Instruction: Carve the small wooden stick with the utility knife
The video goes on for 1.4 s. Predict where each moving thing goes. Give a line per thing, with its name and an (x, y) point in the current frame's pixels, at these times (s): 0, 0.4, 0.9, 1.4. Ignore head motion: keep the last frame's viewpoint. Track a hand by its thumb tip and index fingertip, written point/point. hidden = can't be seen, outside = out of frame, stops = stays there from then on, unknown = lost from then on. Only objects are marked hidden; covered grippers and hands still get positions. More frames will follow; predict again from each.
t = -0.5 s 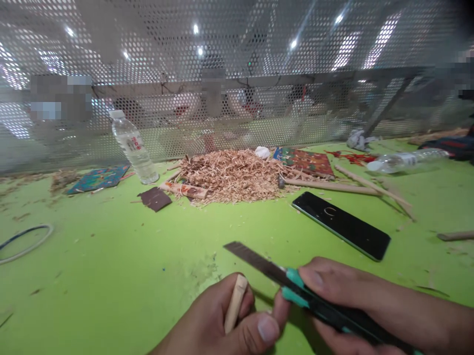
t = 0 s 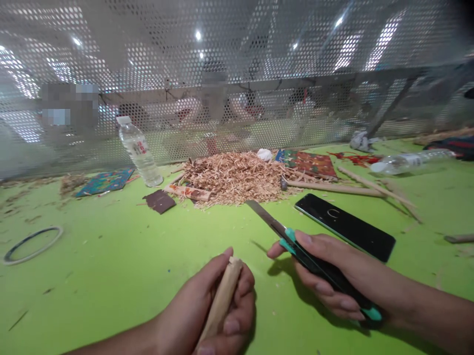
small wooden stick: (221, 302) (258, 290) (235, 264) (263, 295)
black and teal utility knife: (307, 258) (306, 254) (302, 256) (305, 280)
left hand: (235, 250)/(244, 290) (267, 279)/(263, 280) (252, 262)/(246, 264) (293, 320)/(267, 297)
right hand: (290, 232)/(264, 245) (286, 229)/(271, 249) (283, 234)/(269, 252) (283, 250)/(303, 313)

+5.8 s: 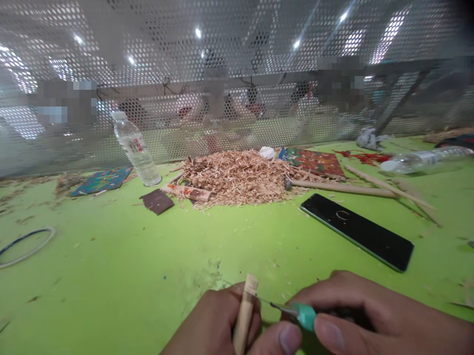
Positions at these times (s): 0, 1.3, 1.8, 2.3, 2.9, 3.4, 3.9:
black and teal utility knife: hidden (307, 321) (308, 317) (308, 309) (308, 313) (328, 319) (317, 277)

